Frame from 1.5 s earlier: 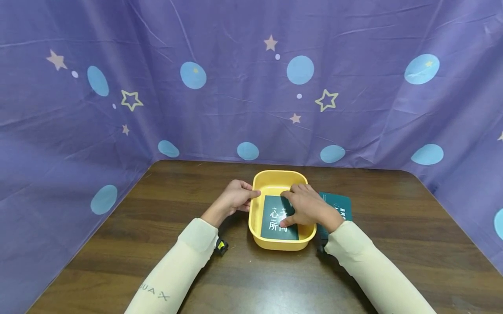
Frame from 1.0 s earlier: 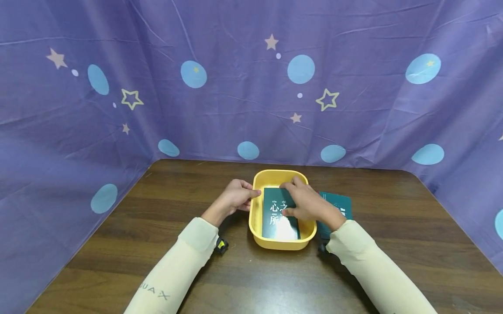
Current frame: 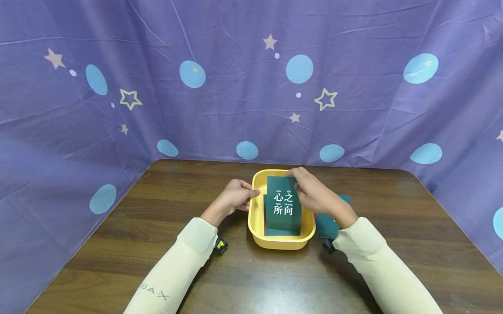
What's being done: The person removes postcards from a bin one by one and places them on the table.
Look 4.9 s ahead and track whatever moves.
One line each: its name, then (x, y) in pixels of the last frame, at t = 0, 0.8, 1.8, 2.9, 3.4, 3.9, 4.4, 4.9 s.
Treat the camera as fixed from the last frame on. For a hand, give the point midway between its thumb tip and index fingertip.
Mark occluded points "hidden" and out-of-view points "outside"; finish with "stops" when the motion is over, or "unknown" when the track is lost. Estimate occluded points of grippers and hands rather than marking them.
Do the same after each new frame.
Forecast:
green postcard with four large white characters: (284, 203) (300, 183) (335, 173) (338, 203) (334, 210) stops
right hand: (285, 180) (310, 161) (348, 153) (336, 185) (325, 197) (324, 199) (323, 202) (316, 177)

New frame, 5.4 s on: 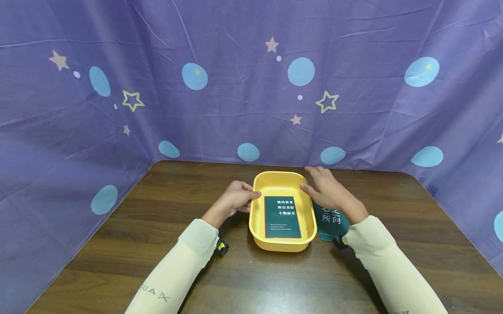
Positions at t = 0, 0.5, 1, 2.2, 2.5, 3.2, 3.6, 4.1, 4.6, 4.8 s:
right hand: (297, 176) (282, 185) (275, 195) (276, 213) (277, 215) (278, 217) (277, 215) (277, 216) (276, 213) (275, 210)

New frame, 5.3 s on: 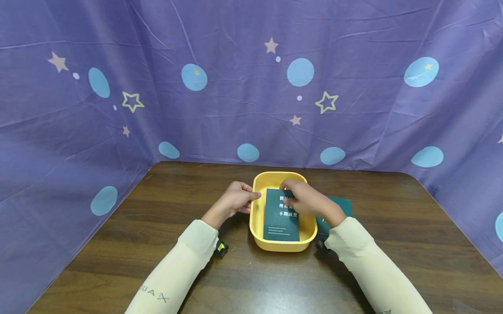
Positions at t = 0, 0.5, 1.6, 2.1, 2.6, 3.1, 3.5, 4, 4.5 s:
green postcard with three lines of white text: (282, 215) (285, 207) (333, 181) (344, 192) (337, 204) (335, 210) (333, 214) stops
right hand: (276, 196) (283, 180) (339, 155) (347, 168) (337, 182) (323, 191) (320, 200) (320, 204) (316, 189)

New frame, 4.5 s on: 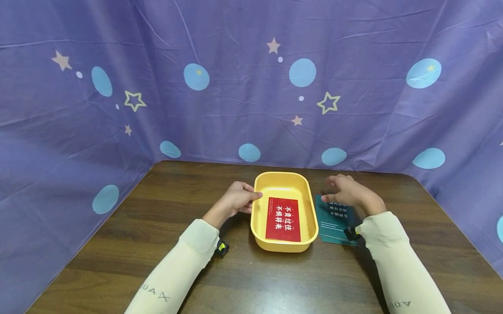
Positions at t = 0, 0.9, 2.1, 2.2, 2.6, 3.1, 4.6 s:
red postcard with white text: (283, 219) (283, 219) (285, 219) (285, 219) (284, 219) (283, 218) (288, 200)
right hand: (317, 190) (284, 184) (273, 211) (273, 212) (275, 213) (274, 212) (288, 178)

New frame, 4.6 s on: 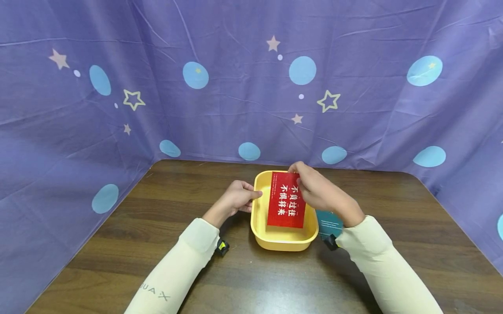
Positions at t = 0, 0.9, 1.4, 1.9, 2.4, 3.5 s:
red postcard with white text: (287, 200) (325, 175) (343, 183) (338, 198) (337, 207) (336, 216)
right hand: (288, 177) (336, 152) (351, 162) (341, 177) (331, 187) (323, 203)

